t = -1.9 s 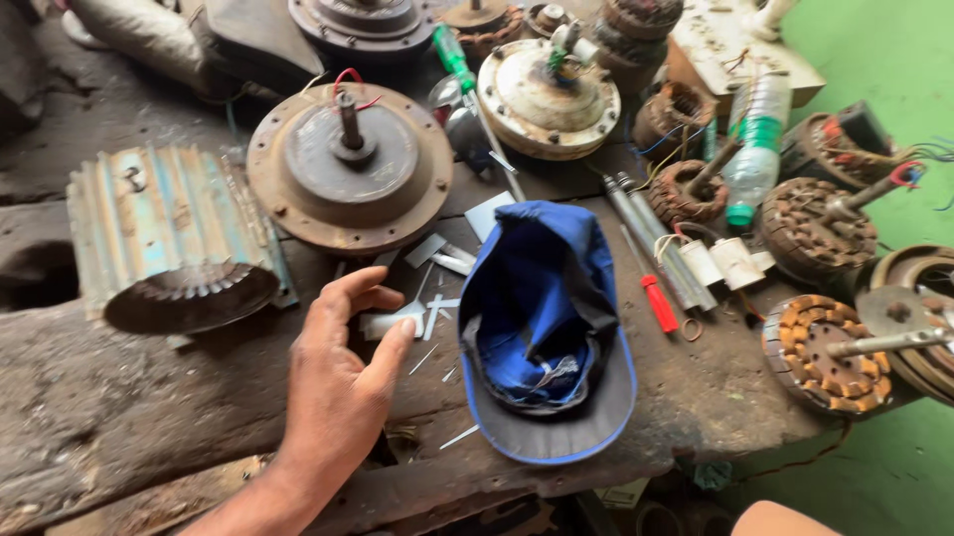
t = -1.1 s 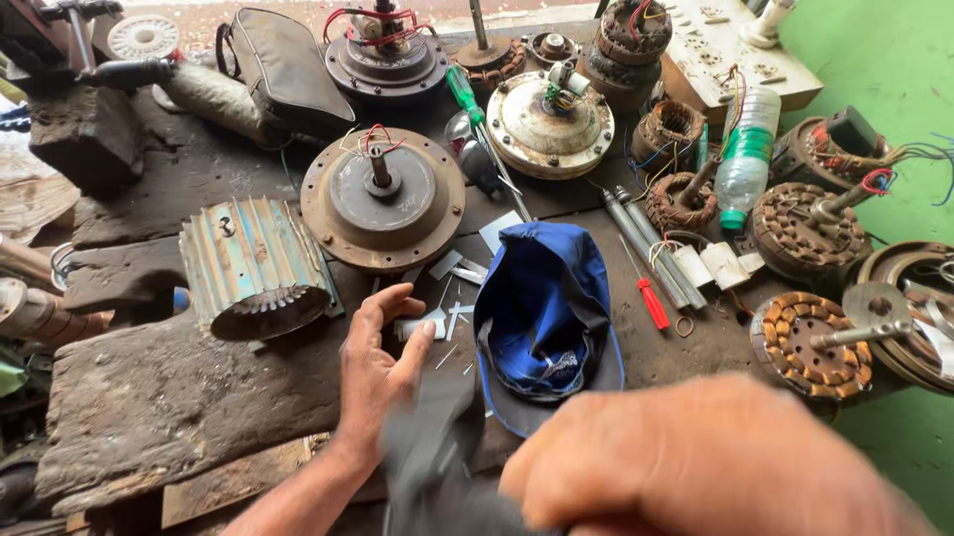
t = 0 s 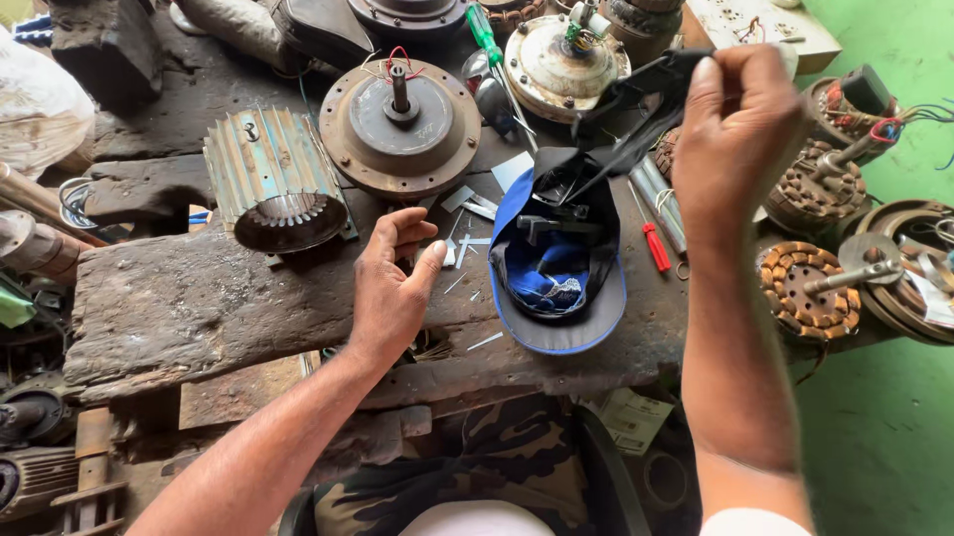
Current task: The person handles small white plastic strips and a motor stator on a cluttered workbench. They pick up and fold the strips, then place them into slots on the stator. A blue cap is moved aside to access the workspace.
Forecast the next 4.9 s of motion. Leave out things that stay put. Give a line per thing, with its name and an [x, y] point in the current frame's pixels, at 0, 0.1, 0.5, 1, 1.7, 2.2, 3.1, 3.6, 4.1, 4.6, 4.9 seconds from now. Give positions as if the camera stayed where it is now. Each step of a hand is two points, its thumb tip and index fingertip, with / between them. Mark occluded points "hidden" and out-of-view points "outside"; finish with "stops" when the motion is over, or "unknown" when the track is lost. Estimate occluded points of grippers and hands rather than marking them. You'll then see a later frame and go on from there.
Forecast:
blue cap: [555, 261] [555, 261] [555, 261] [581, 246] [603, 243] [706, 126] [599, 122] stops
black head strap with phone mount: [604, 149] [613, 148] [653, 138] [675, 181] stops
small stack of white plastic strips: [443, 253] [443, 253] [443, 253] [443, 253] [443, 253] [443, 253] [443, 253] [417, 251] [410, 247] [420, 251] [422, 253]
left hand: [442, 245]/[424, 212] [441, 246]/[423, 213] [438, 242]/[421, 209] [437, 244]/[420, 214] [432, 247]/[418, 217] [416, 250]/[416, 217] [399, 256]/[411, 216] [403, 256]/[409, 219] [403, 263]/[402, 228] [392, 258]/[411, 232] [388, 259]/[409, 236]
right hand: [721, 55]/[715, 80] [748, 59]/[740, 83] [724, 90]/[749, 67] [639, 174]/[661, 148] [661, 184]/[661, 171] [824, 55]/[827, 48] [506, 228]/[500, 203] [474, 255]/[471, 233] [475, 250]/[479, 232] [446, 220]/[443, 215] [441, 221]/[443, 219]

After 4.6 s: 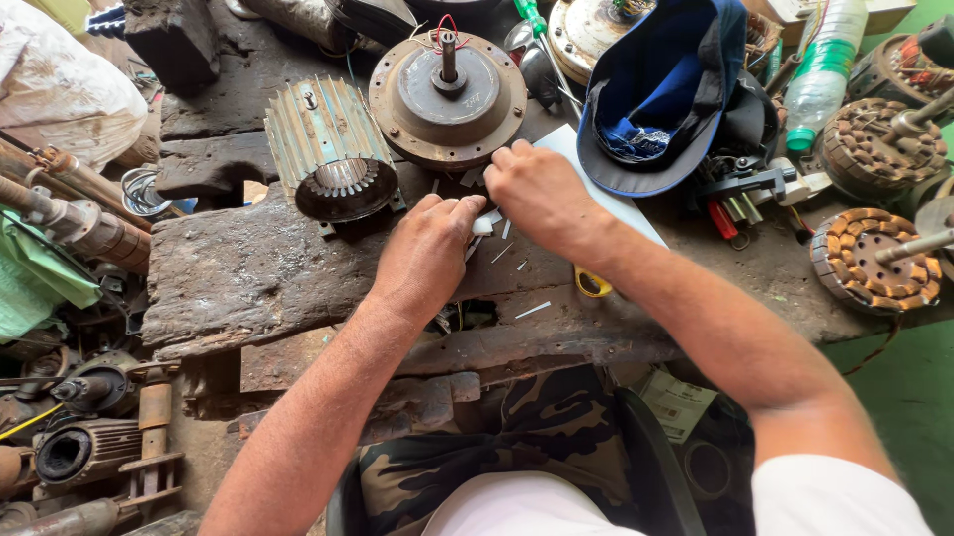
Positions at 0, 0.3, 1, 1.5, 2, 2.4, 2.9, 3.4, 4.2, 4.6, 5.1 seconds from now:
small stack of white plastic strips: [483, 223] [483, 226] [477, 226] [470, 224] [465, 223] [461, 219] [452, 216] stops
left hand: [460, 227]/[479, 200] [455, 230]/[475, 205] [474, 228]/[468, 188] [471, 224]/[465, 192] [454, 219]/[454, 211] [453, 221]/[452, 208] [444, 216]/[446, 203] [438, 231]/[442, 222] [430, 214]/[445, 169] [426, 222]/[446, 177] [436, 226]/[449, 170]
right hand: [510, 190]/[506, 185] [505, 191]/[506, 189] [493, 207]/[481, 198] [476, 227]/[468, 209] [478, 221]/[464, 213] [466, 222]/[459, 214] [463, 213]/[457, 204] [462, 240]/[462, 222] [458, 220]/[467, 214] [466, 230]/[465, 220] [484, 227]/[473, 218]

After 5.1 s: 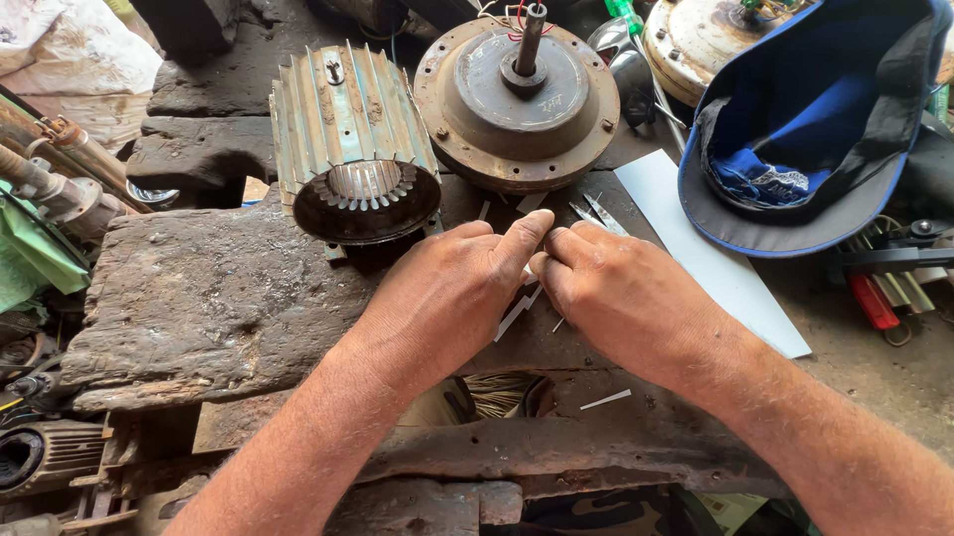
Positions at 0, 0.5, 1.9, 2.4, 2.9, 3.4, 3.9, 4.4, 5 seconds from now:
small stack of white plastic strips: [531, 272] [529, 257] [541, 248] [540, 253] [534, 255] [528, 244] [509, 230] stops
left hand: [507, 282]/[538, 206] [511, 259]/[524, 238] [548, 278]/[551, 213] [538, 267]/[547, 215] [527, 253]/[545, 218] [522, 247]/[533, 211] [511, 229]/[510, 195] stops
right hand: [571, 287]/[554, 272] [552, 274]/[545, 253] [563, 257]/[548, 242] [567, 257]/[554, 227] [530, 315]/[519, 204] [546, 290]/[532, 208] [560, 275]/[570, 269] [570, 261]/[550, 237] [538, 265]/[557, 249]

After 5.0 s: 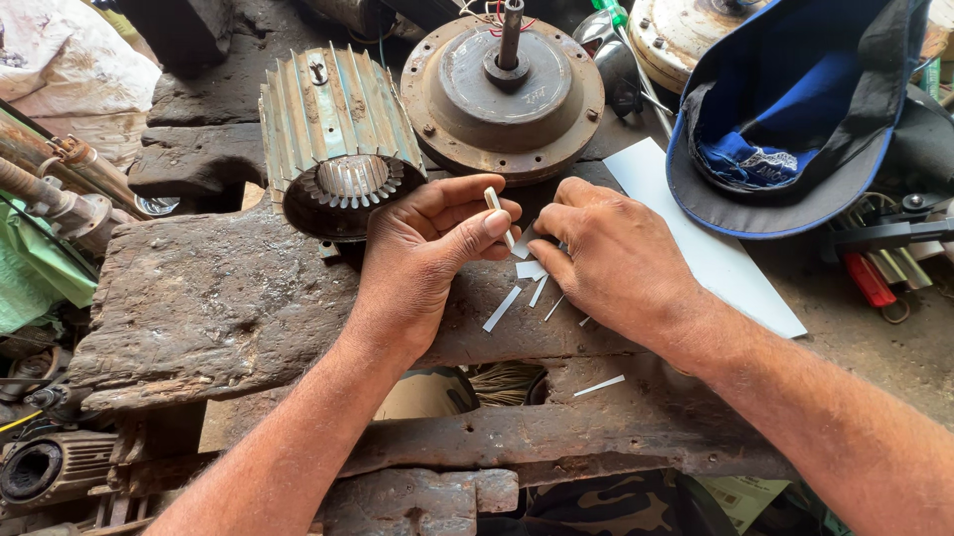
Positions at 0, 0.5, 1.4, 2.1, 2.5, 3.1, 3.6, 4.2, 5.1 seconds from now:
left hand: [500, 217]/[499, 184] [499, 216]/[501, 184] [496, 215]/[496, 181] [496, 216]/[496, 184] [494, 216]/[496, 184] [497, 219]/[499, 186] [517, 230]/[512, 193] [501, 221]/[505, 190] [507, 221]/[505, 192]
right hand: [530, 253]/[549, 237] [518, 268]/[539, 249] [541, 271]/[527, 234] [577, 275]/[567, 266] [563, 275]/[563, 268] [540, 263]/[555, 251] [526, 235]/[531, 234] [539, 212]/[538, 217] [547, 279]/[557, 264]

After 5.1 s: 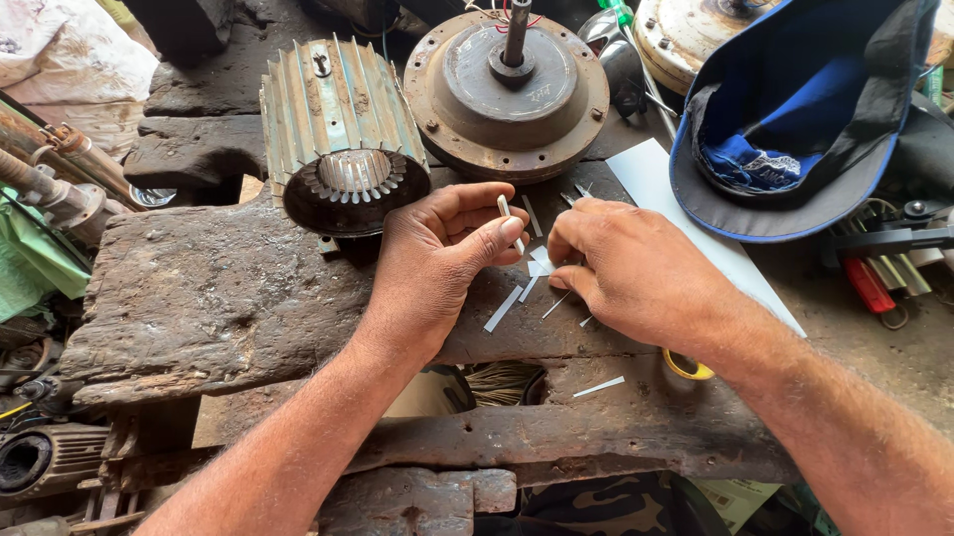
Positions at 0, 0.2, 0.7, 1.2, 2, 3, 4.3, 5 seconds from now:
small stack of white plastic strips: [511, 225] [513, 226] [515, 226] [514, 228] [530, 223] [532, 240] [523, 234] [531, 244]
left hand: [517, 220]/[515, 191] [518, 223]/[516, 193] [520, 223]/[518, 194] [520, 224]/[518, 194] [538, 240]/[531, 204] [530, 235]/[525, 184] [522, 231]/[528, 197] [523, 236]/[525, 193]
right hand: [554, 279]/[564, 265] [554, 283]/[571, 259] [588, 282]/[581, 273] [570, 270]/[584, 267] [542, 238]/[532, 235] [532, 291]/[516, 205] [532, 267]/[521, 221] [522, 286]/[505, 202]

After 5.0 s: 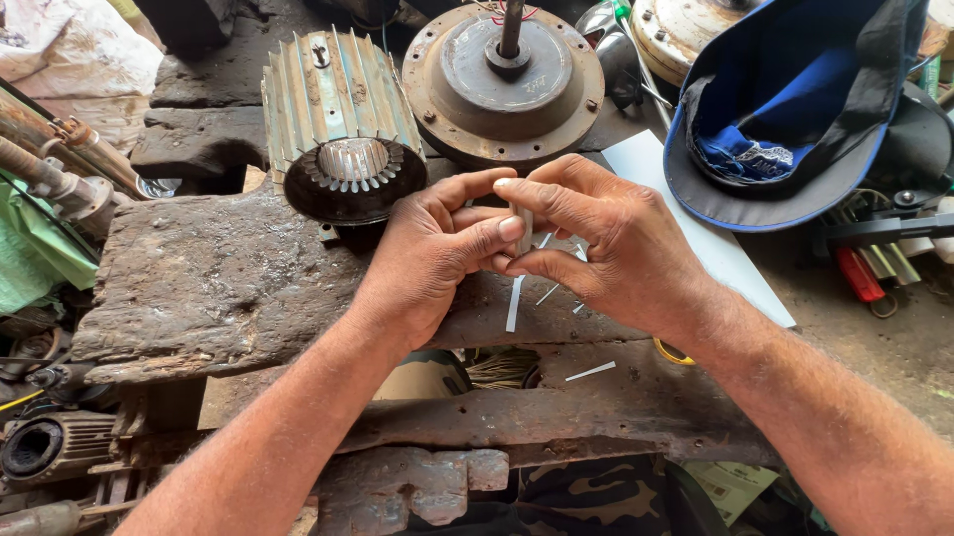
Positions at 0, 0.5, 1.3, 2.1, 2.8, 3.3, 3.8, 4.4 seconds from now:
left hand: [514, 222]/[518, 181] [518, 230]/[525, 186] [527, 239]/[529, 220] [519, 239]/[515, 229] [527, 239]/[519, 221] [528, 217]/[531, 199] [521, 208]/[533, 188] [507, 214]/[519, 184]
right hand: [513, 271]/[496, 188] [525, 277]/[499, 199] [535, 226]/[524, 209] [519, 236]/[510, 223] [536, 230]/[529, 214] [535, 216]/[528, 198] [535, 236]/[510, 181] [515, 260]/[504, 176]

